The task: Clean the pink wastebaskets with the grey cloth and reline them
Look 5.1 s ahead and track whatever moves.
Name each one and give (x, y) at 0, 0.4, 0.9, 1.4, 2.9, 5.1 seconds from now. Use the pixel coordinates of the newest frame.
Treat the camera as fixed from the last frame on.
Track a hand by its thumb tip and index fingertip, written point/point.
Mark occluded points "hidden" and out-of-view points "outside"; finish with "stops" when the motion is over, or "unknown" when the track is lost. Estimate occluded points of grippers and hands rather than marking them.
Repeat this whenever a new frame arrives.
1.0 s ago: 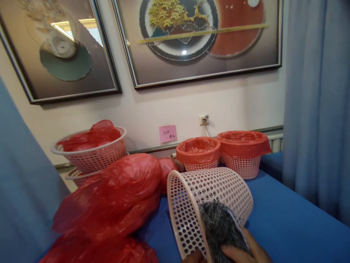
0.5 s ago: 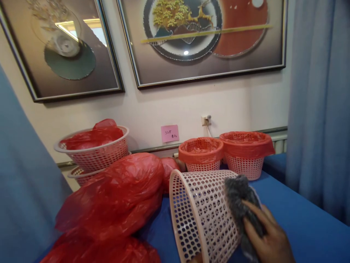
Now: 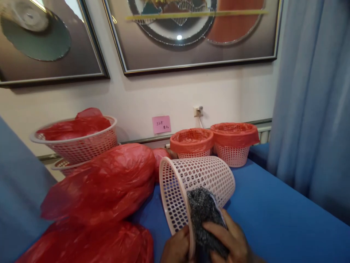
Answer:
grey cloth: (205, 218) (230, 186) (228, 186) (201, 212) (199, 206) (229, 191)
left hand: (200, 250)/(205, 237) (200, 244)/(206, 237) (197, 242)/(205, 234) (198, 246)/(199, 225) unknown
right hand: (215, 241)/(207, 223) (230, 190)/(229, 180) (230, 193)/(227, 181) (208, 232)/(197, 211) (210, 218)/(200, 197) (232, 201)/(228, 188)

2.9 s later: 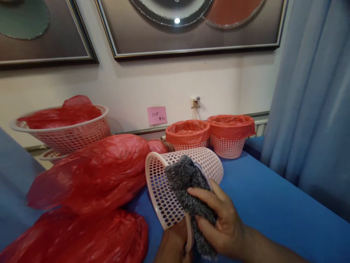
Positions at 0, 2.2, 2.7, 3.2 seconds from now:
grey cloth: (190, 196) (221, 181) (227, 174) (217, 186)
right hand: (202, 206)/(191, 187) (224, 191)/(220, 178) (227, 172)/(225, 167) (223, 195)/(218, 182)

